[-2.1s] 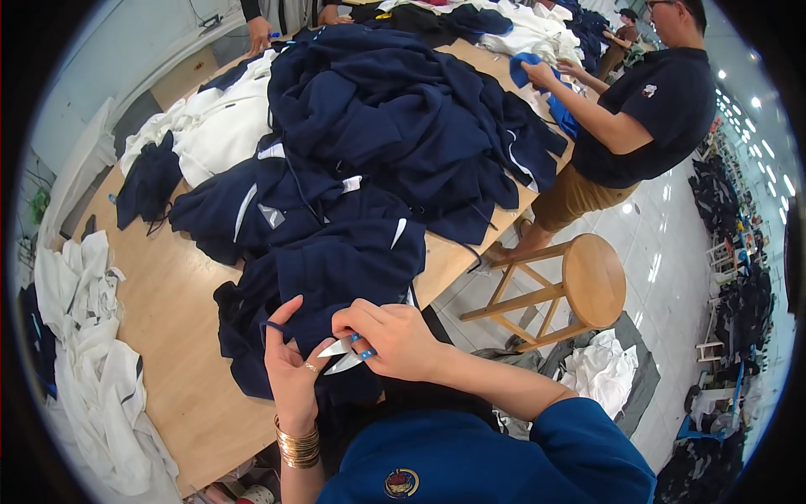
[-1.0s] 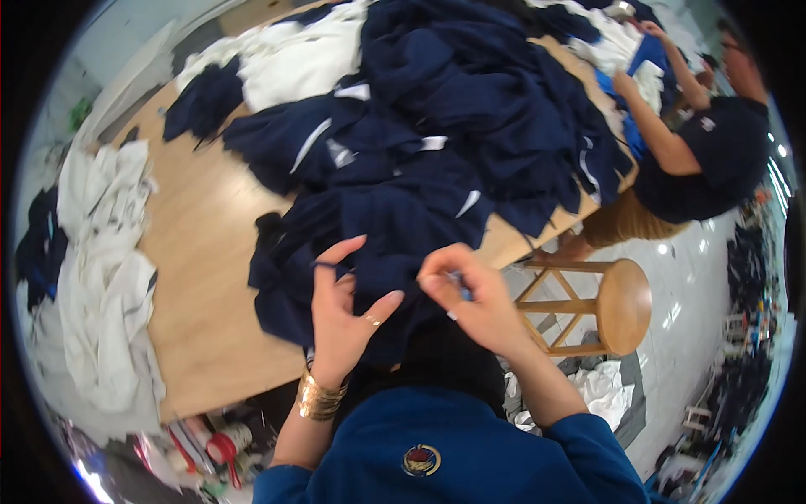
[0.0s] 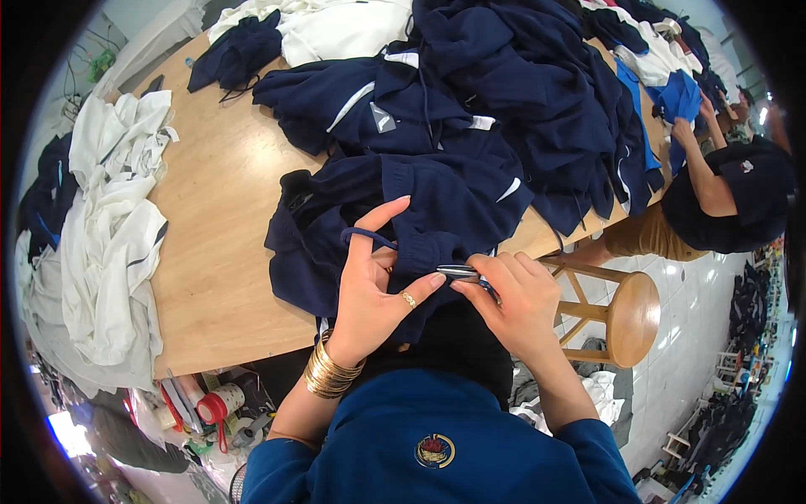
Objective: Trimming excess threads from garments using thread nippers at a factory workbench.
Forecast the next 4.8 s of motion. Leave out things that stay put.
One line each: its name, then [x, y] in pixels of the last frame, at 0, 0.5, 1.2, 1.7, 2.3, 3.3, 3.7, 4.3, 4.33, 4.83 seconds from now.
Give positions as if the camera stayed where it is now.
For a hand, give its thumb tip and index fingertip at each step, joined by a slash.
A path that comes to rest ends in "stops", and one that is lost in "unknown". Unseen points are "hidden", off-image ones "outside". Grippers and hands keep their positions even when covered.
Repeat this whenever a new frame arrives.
navy shorts with white trim: [401, 233] [424, 224] [424, 228] [424, 267] [351, 279] [373, 172] [385, 209] [392, 226] [392, 226] [382, 224]
blue-handled thread nippers: [471, 276] [469, 275] [421, 260] [437, 209] [542, 158] outside [415, 252] [507, 249] [509, 250] [485, 273]
left hand: [439, 282]/[404, 203] [425, 284]/[390, 210] [391, 307]/[383, 265] [360, 291]/[361, 256] unknown
right hand: [459, 284]/[476, 266] [438, 289]/[455, 245] [407, 296]/[392, 252] [414, 261]/[417, 230] [495, 224]/[489, 183] outside [420, 249]/[415, 235] [465, 261]/[461, 249] [470, 260]/[466, 246] [447, 273]/[447, 249]

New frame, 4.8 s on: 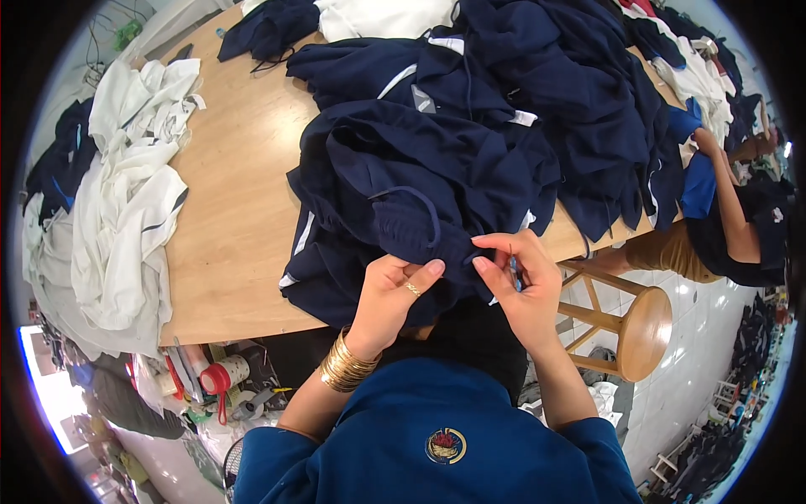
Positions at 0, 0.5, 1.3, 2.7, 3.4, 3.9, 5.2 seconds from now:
navy shorts with white trim: [416, 208] [408, 210] [404, 215] [468, 120] [444, 216] [447, 227] [435, 238]
blue-handled thread nippers: [515, 270] [513, 270] [534, 274] [675, 35] [665, 176] [652, 170] [616, 225]
left hand: [434, 263]/[442, 252] [366, 220]/[406, 210] [361, 223]/[397, 211] [179, 37]/[203, 30] [303, 134]/[295, 152] [290, 147]/[277, 166] [327, 111]/[340, 117]
right hand: [477, 265]/[480, 241] [478, 275]/[488, 261] [512, 271]/[514, 265] [639, 30]/[628, 32] [639, 175]/[638, 177] [622, 179]/[621, 177] [577, 276]/[575, 241]

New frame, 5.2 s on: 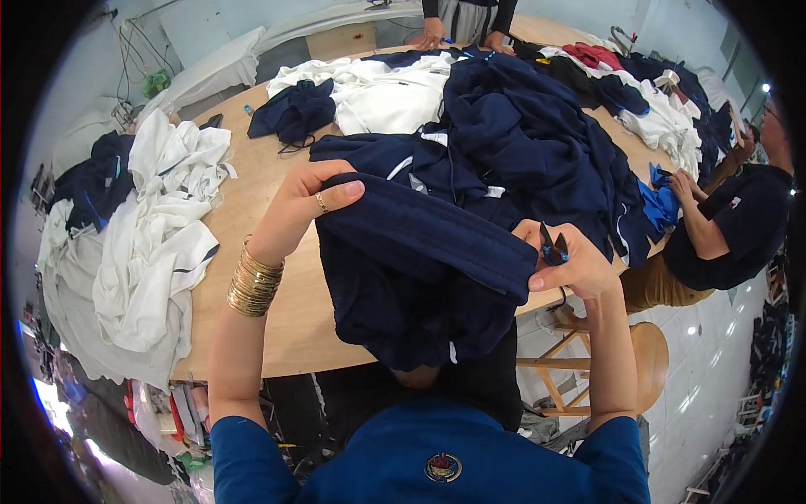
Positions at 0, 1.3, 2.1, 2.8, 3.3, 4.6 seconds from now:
navy shorts with white trim: [422, 271] [450, 281] [439, 288] [439, 291] [437, 285] [441, 278]
blue-handled thread nippers: [552, 249] [596, 221] [551, 273] [554, 283] [513, 290] [518, 296]
left hand: [354, 189]/[361, 195] [435, 247]/[425, 241] [457, 296]/[449, 282] [461, 293]/[466, 291] [460, 292]/[468, 292] [450, 299]/[455, 295]
right hand: [527, 290]/[525, 268] [557, 244]/[559, 230] [524, 277]/[531, 273] [526, 284]/[535, 282] [488, 289]/[496, 284] [487, 291]/[495, 278]

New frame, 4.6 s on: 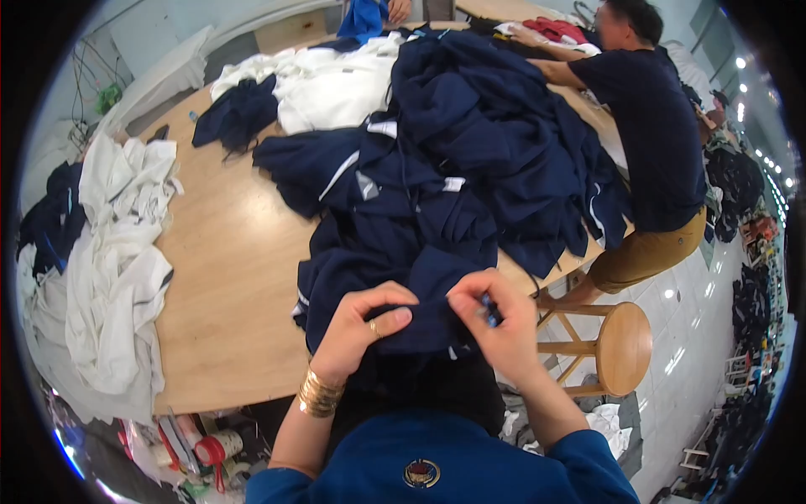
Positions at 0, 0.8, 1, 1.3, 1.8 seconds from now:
blue-handled thread nippers: [487, 310] [460, 317] stops
right hand: [450, 306]/[459, 292] [450, 331]/[459, 309] [445, 332]/[459, 307] stops

